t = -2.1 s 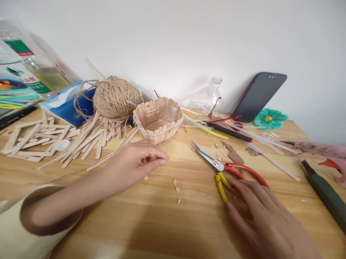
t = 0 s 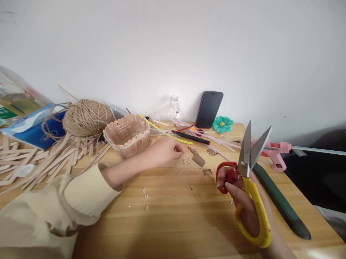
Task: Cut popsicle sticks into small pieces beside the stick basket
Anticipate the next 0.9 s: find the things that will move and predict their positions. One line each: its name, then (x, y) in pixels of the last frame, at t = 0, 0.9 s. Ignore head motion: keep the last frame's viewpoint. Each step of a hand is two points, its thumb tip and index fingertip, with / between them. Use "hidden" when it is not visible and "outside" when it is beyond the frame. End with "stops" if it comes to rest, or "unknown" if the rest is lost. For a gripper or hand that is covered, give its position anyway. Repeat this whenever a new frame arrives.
scissors with red and yellow handles: (246, 175) (277, 158)
right hand: (221, 179)/(225, 170) (263, 162)/(257, 153)

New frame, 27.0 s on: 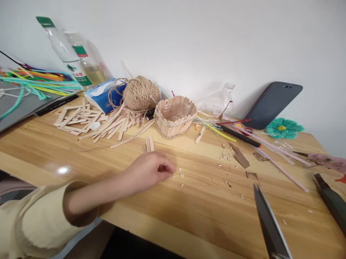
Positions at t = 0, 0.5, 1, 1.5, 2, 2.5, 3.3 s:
left hand: (170, 173)/(173, 175) (173, 171)/(177, 173) (173, 176)/(171, 177) (176, 176)/(176, 183) (177, 176)/(175, 184) stops

